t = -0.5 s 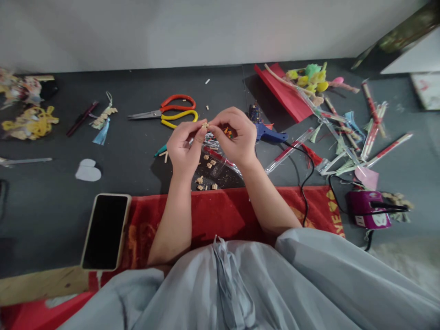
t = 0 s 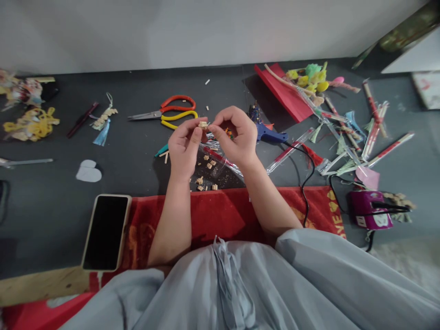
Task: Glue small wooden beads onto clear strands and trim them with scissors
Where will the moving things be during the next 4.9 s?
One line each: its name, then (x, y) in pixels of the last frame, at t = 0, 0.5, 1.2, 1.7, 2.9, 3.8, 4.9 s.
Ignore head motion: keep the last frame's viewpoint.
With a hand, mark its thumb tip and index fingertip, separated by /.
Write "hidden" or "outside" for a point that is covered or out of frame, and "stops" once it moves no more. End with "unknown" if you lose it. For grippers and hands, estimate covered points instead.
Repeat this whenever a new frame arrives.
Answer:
left hand: (199, 129)/(204, 120) (198, 126)/(203, 120) (196, 121)/(201, 128) (201, 121)/(204, 134) (200, 123)/(207, 130) (210, 130)/(211, 126) (210, 131)/(209, 126)
right hand: (210, 126)/(213, 129) (220, 124)/(226, 126) (221, 125)/(222, 126) (208, 131)/(210, 130) unknown

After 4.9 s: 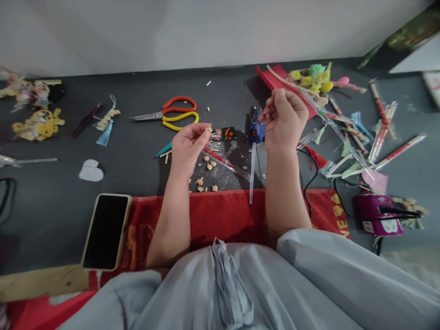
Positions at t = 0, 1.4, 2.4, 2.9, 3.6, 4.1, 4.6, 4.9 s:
left hand: (209, 131)/(209, 127) (205, 122)/(208, 128) (203, 123)/(205, 127) (208, 128)/(206, 127) (212, 136)/(210, 130) (208, 128)/(209, 127) (211, 133)/(210, 128) (212, 132)/(208, 128)
right hand: (276, 87)/(271, 98) (205, 138)/(202, 129) (251, 105)/(252, 108) (208, 133)/(211, 132) (209, 135)/(212, 137) (219, 121)/(220, 126) (211, 133)/(210, 130) (211, 133)/(212, 129)

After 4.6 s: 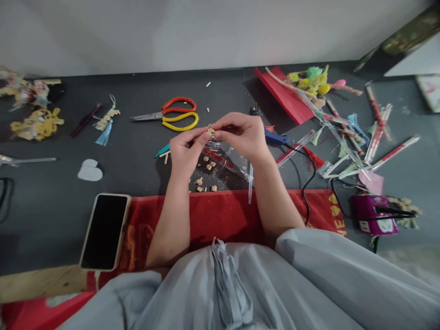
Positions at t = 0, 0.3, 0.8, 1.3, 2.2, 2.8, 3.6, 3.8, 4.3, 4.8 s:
left hand: (211, 133)/(210, 129) (211, 132)/(208, 129) (211, 134)/(210, 129) (209, 137)/(210, 130) (210, 137)/(212, 132) (210, 138)/(212, 132) (202, 131)/(207, 128) (203, 131)/(207, 131) (207, 137)/(207, 137) (208, 138)/(208, 138)
right hand: (211, 134)/(210, 131) (210, 133)/(211, 130) (212, 131)/(212, 132) (213, 133)/(211, 134) (213, 132)/(212, 135) (213, 133)/(212, 135) (207, 133)/(207, 133) (207, 134)/(207, 132) (207, 138)/(211, 138) (211, 136)/(212, 139)

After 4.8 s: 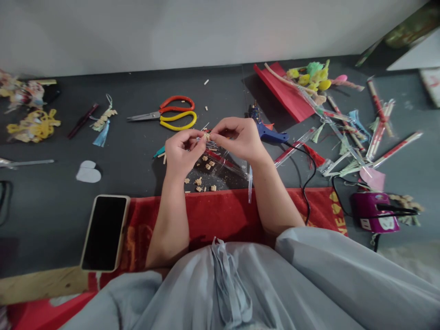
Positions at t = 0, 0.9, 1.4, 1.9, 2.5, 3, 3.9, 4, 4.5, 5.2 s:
right hand: (209, 136)/(210, 139) (211, 139)/(210, 140) (213, 133)/(212, 138) (210, 140)/(214, 142) (211, 134)/(212, 134) (212, 132)/(212, 134) (215, 135)/(213, 137) (216, 136)/(213, 137) (217, 136)/(217, 138) (218, 141)/(218, 141)

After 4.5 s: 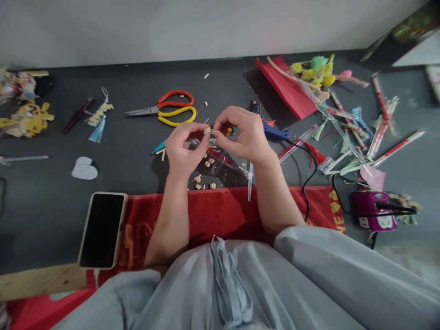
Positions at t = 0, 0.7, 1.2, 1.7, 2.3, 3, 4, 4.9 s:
left hand: (209, 134)/(208, 128) (210, 137)/(213, 133) (213, 135)/(214, 131) (211, 134)/(208, 129) (210, 136)/(211, 130) (213, 137)/(214, 131) (208, 134)/(204, 123) (202, 127)/(204, 123)
right hand: (216, 132)/(216, 135) (218, 137)/(218, 137) (218, 136)/(219, 137) (226, 127)/(226, 128) (219, 135)/(218, 136) (220, 136)/(223, 137) (218, 129)/(223, 131) (213, 130)/(214, 126)

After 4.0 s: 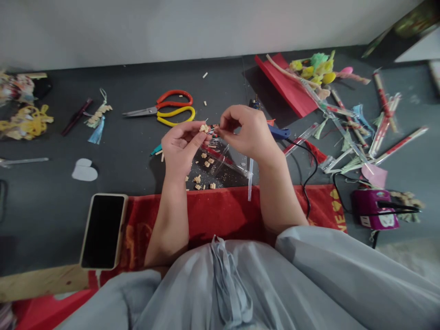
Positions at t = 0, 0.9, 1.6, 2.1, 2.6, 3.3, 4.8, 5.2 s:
small wooden bead piece: (204, 128) (202, 124) (209, 129) (209, 130) (210, 128) (208, 130) (201, 125) (197, 122)
blue hot glue gun: (276, 132) (276, 132) (276, 132) (276, 132) (276, 132) (276, 132) (276, 132) (261, 126)
left hand: (207, 135)/(203, 124) (201, 128)/(202, 124) (206, 134)/(205, 124) (206, 134)/(206, 127) (207, 133)/(207, 126) (210, 133)/(206, 131) (203, 122)/(200, 128) (198, 120)/(196, 126)
right hand: (217, 129)/(222, 132) (212, 131)/(213, 127) (209, 130)/(208, 128) (209, 130)/(208, 131) (210, 128)/(209, 126) (208, 133)/(206, 131) (269, 135)/(273, 118) (263, 137)/(264, 122)

